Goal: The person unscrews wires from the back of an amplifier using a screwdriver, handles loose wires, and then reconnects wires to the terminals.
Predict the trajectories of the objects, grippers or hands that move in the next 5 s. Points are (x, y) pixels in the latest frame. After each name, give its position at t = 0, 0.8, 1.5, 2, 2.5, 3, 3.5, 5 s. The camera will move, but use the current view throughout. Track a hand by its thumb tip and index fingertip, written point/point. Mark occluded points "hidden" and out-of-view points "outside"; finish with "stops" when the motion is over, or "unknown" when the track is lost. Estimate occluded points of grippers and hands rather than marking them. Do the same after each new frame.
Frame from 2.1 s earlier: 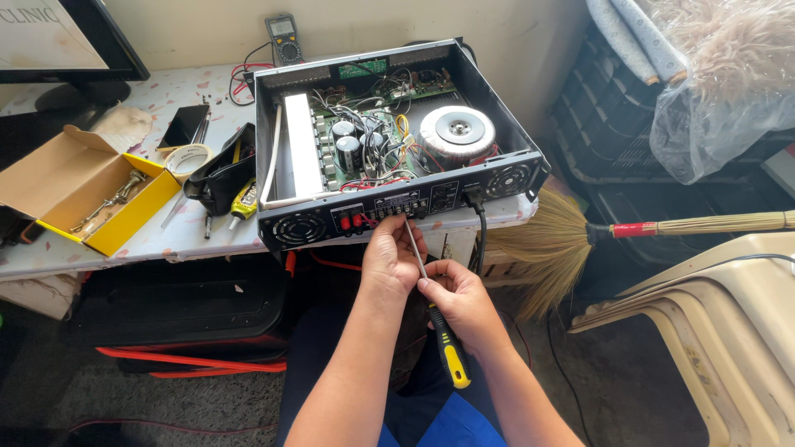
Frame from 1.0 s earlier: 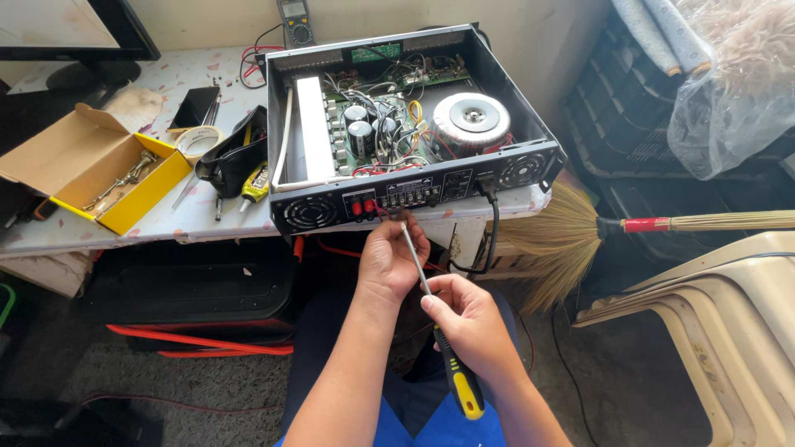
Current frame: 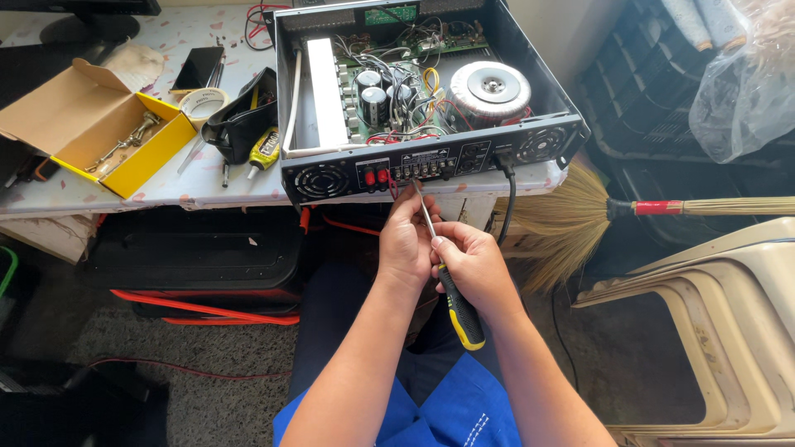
screwdriver with black and yellow handle: (445, 271) (401, 276) (356, 277) (356, 280) (357, 279) (367, 287) (367, 284) (354, 213)
red speaker wire: (397, 192) (389, 280) (389, 280) (389, 280) (389, 280) hidden hidden (394, 183)
left hand: (419, 195)/(418, 184) (373, 209)/(387, 217) (336, 219)/(346, 235) (340, 222)/(350, 237) (346, 223)/(357, 237) (359, 228)/(369, 240) (360, 228)/(366, 244) (380, 193)/(366, 187)
right hand: (434, 238)/(424, 231) (397, 244)/(393, 248) (379, 179)/(390, 184) (377, 180)/(384, 185) (373, 179)/(380, 179) (376, 178)/(389, 187) (379, 179)/(384, 177) (394, 165)/(392, 164)

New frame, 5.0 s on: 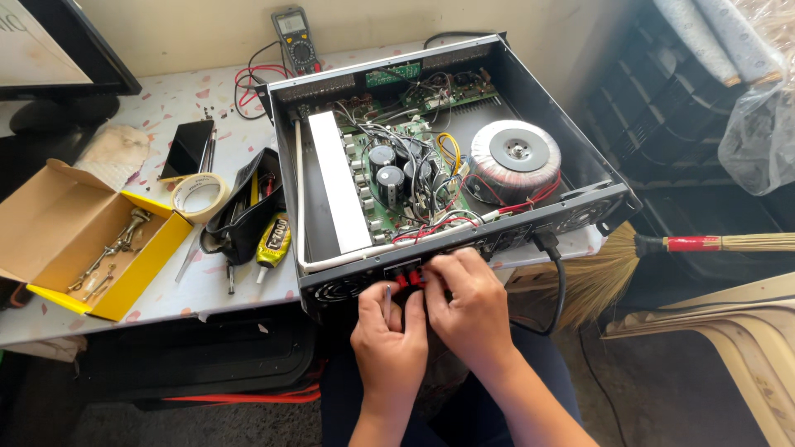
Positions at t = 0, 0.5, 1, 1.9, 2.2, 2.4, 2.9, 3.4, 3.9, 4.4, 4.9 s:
red speaker wire: (429, 283) (440, 313) (421, 308) (420, 295) (426, 292) (425, 291) (427, 294) (427, 294) (425, 297) (431, 294) (453, 297)
left hand: (415, 298)/(398, 292) (404, 298)/(396, 294) (412, 311)/(414, 303) (400, 305)/(410, 314) (407, 293)/(403, 280) (392, 295)/(397, 258) (398, 313)/(402, 256) (398, 321)/(398, 259) stops
right hand: (432, 271)/(429, 271) (461, 329)/(453, 301) (432, 296)/(425, 303) (420, 293)/(418, 301) (415, 297)/(412, 304) (416, 289)/(413, 306) (417, 295)/(417, 299) (413, 293)/(412, 292) (413, 296)/(413, 296) (425, 293)/(424, 290) (476, 286)/(474, 286)

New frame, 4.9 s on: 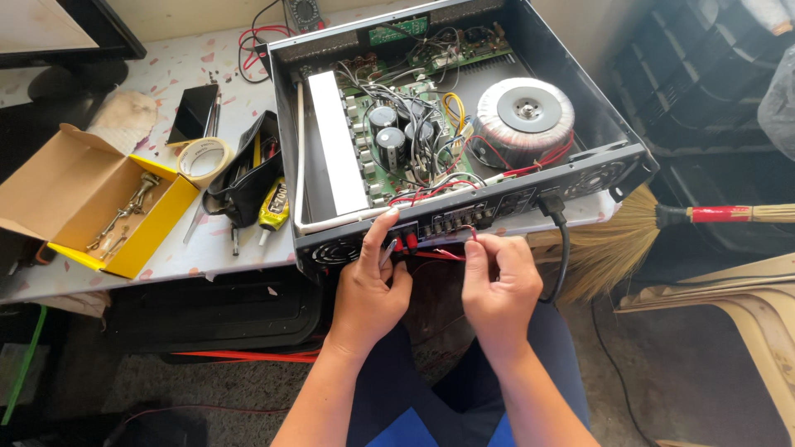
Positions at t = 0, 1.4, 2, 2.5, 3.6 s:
screwdriver with black and yellow handle: (376, 271) (514, 280) (436, 309) (371, 358) outside
red speaker wire: (452, 253) (581, 265) (485, 296) (391, 322) outside
left hand: (397, 272)/(393, 216) (577, 281)/(567, 262) (479, 299)/(470, 308) (406, 324)/(413, 337) outside
right hand: (474, 241)/(472, 241) (607, 256)/(592, 253) (578, 289)/(568, 281) (459, 367)/(501, 334) (270, 417)/(268, 413)

